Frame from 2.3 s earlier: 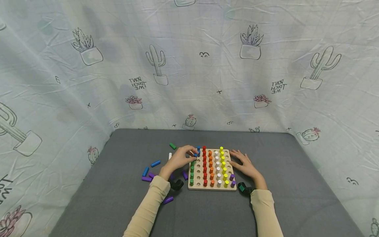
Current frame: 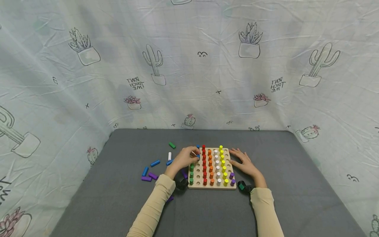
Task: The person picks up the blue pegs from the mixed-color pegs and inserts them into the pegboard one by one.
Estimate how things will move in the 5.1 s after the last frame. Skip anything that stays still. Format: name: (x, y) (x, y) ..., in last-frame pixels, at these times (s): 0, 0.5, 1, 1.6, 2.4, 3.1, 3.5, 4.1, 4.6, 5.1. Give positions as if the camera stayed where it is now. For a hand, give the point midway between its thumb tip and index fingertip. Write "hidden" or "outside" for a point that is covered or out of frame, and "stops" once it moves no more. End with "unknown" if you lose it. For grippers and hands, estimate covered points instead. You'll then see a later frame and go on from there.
left hand: (198, 158) (194, 156) (190, 156) (185, 158) (179, 163) (175, 166) (175, 167) (176, 168) (178, 165) (179, 163)

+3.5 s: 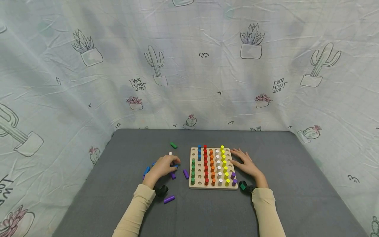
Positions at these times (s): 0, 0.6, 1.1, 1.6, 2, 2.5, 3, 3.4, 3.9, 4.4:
blue wooden peg: (176, 167) (177, 166) (178, 164) (181, 161) (182, 158) (185, 155) (188, 153) (190, 152) (195, 152) (198, 154)
left hand: (177, 167) (177, 168) (179, 165) (181, 163) (182, 160) (185, 157) (188, 155) (191, 155) (195, 154) (198, 157)

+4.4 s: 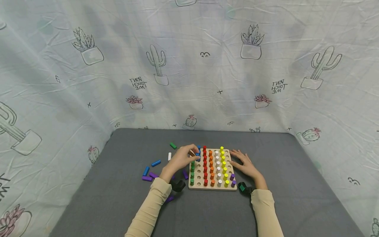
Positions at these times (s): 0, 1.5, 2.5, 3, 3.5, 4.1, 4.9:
blue wooden peg: (197, 154) (199, 162) (199, 163) stops
left hand: (198, 157) (199, 164) (198, 164) (195, 161) (191, 160) (184, 159) (177, 162)

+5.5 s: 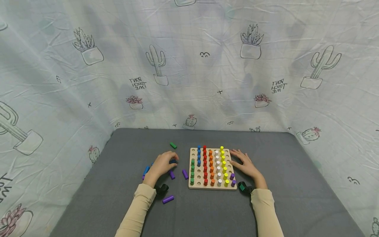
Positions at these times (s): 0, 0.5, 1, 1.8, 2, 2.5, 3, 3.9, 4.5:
blue wooden peg: (172, 162) (173, 162) (175, 163) (178, 162) (179, 161) (183, 159) (187, 158) (192, 157) (195, 159)
left hand: (176, 164) (174, 165) (175, 165) (179, 163) (180, 162) (184, 161) (187, 161) (192, 159) (195, 161)

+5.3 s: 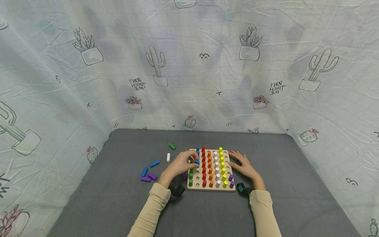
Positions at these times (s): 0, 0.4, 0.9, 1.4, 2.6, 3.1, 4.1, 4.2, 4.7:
blue wooden peg: (197, 161) (197, 163) (198, 166) (198, 168) stops
left hand: (196, 165) (197, 167) (198, 169) (198, 171) (198, 172) (197, 172) (190, 166) (188, 165) (182, 163)

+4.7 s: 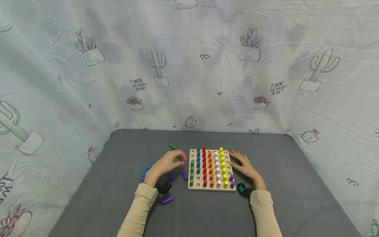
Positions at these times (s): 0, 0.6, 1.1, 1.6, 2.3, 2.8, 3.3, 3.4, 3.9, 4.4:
blue wooden peg: (153, 164) (153, 164) (153, 164) (153, 164) (157, 163) (157, 163) (158, 163) (159, 163) (162, 161) (165, 160)
left hand: (182, 163) (172, 165) (164, 164) (157, 165) (155, 164) (156, 165) (158, 164) (158, 164) (161, 162) (164, 161)

